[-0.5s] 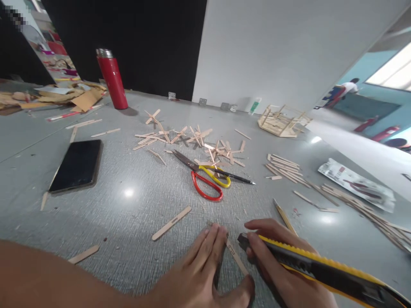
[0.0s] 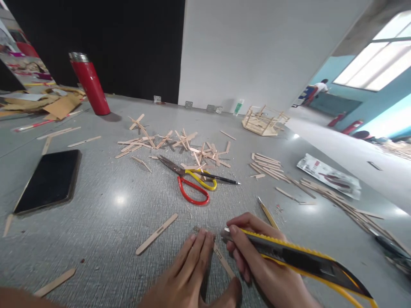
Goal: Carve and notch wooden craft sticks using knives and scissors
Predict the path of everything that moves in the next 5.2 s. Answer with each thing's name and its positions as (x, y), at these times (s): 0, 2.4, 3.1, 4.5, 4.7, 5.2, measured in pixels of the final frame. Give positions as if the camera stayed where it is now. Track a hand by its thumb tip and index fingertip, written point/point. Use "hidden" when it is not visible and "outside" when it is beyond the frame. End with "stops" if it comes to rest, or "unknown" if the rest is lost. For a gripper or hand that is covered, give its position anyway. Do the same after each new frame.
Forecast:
yellow and black utility knife: (299, 260) (283, 253) (300, 256) (289, 264) (289, 269) (298, 265)
notched wooden craft stick: (222, 259) (216, 249) (223, 254) (222, 258) stops
left hand: (206, 279)/(220, 253) (169, 153)/(167, 180) (225, 301)/(227, 260) outside/(226, 250) outside/(221, 253) outside/(226, 250)
right hand: (229, 224)/(231, 239) (235, 228)/(239, 239) (223, 229)/(236, 254) (218, 232)/(235, 253) (219, 234)/(235, 257) (222, 234)/(239, 258)

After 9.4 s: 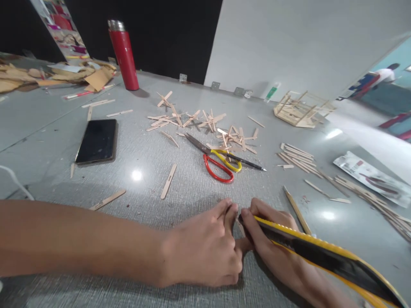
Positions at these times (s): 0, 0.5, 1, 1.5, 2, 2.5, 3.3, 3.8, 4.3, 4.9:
yellow and black utility knife: (318, 253) (318, 239) (339, 222) (310, 221) (303, 221) (326, 250) (332, 254) (324, 262) (324, 255) (322, 261)
notched wooden craft stick: (241, 231) (241, 232) (265, 237) (290, 238) (294, 241) (244, 236) (240, 235) (244, 232) stops
left hand: (241, 260)/(240, 232) (240, 260)/(243, 232) (243, 225)/(259, 213) (273, 239)/(268, 244) (281, 246)/(270, 244) (236, 222)/(241, 221) (248, 289)/(250, 238) (250, 282)/(257, 237) (253, 283)/(259, 237) (254, 286)/(262, 235)
right hand: (242, 210)/(261, 233) (242, 209)/(260, 231) (265, 196)/(272, 219) (279, 223)/(275, 229) (278, 207)/(264, 226) (253, 231)/(249, 233) (267, 217)/(260, 218) (259, 219)/(257, 228) (256, 216)/(254, 229) (260, 217)/(251, 221)

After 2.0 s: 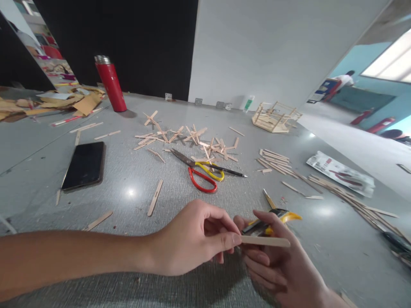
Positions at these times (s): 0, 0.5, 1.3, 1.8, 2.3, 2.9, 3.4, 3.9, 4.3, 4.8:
yellow and black utility knife: (271, 221) (291, 245) (294, 248) (290, 256) (289, 249) (289, 255) (288, 256) (290, 254) (292, 247) (289, 249)
notched wooden craft stick: (260, 240) (226, 243) (224, 242) (227, 238) stops
left hand: (249, 246)/(243, 246) (219, 229)/(223, 227) (233, 295)/(233, 243) (233, 287)/(239, 242) (235, 287)/(240, 241) (237, 291)/(242, 239) (236, 293)/(240, 239) (232, 291)/(238, 236) (231, 288)/(236, 236) (229, 287)/(236, 234)
right hand: (251, 210)/(241, 230) (232, 235)/(231, 239) (242, 221)/(239, 223) (237, 224)/(238, 233) (234, 221)/(235, 234) (238, 222)/(232, 227) (227, 220)/(235, 235) (230, 219)/(240, 237) (231, 222)/(245, 239) (231, 222)/(240, 235)

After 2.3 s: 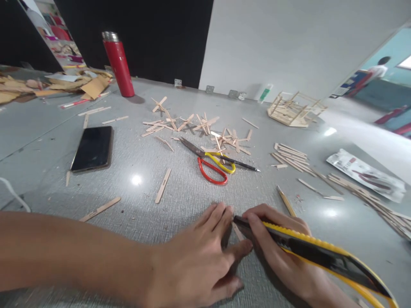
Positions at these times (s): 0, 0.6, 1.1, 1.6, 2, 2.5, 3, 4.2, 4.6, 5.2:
yellow and black utility knife: (311, 252) (310, 258) (308, 258) (308, 256) (311, 249) (307, 251) (319, 251) (319, 256) (313, 264) (322, 248)
notched wooden craft stick: (239, 234) (239, 232) (240, 234) (240, 234) (238, 231) (239, 233) (238, 232) (238, 232) (238, 232) (237, 250)
left hand: (245, 283)/(252, 238) (247, 287)/(255, 236) (246, 289)/(252, 236) (242, 286)/(249, 232) (240, 283)/(247, 232) (238, 282)/(247, 230) (235, 275)/(246, 230) (229, 274)/(238, 234) (227, 273)/(232, 237) (226, 243)/(236, 235)
right hand: (247, 217)/(247, 229) (251, 218)/(244, 222) (239, 215)/(246, 231) (242, 214)/(253, 233) (243, 218)/(256, 235) (243, 218)/(251, 231) (241, 215)/(255, 234) (243, 214)/(256, 235) (240, 216)/(255, 238) (255, 205)/(255, 212)

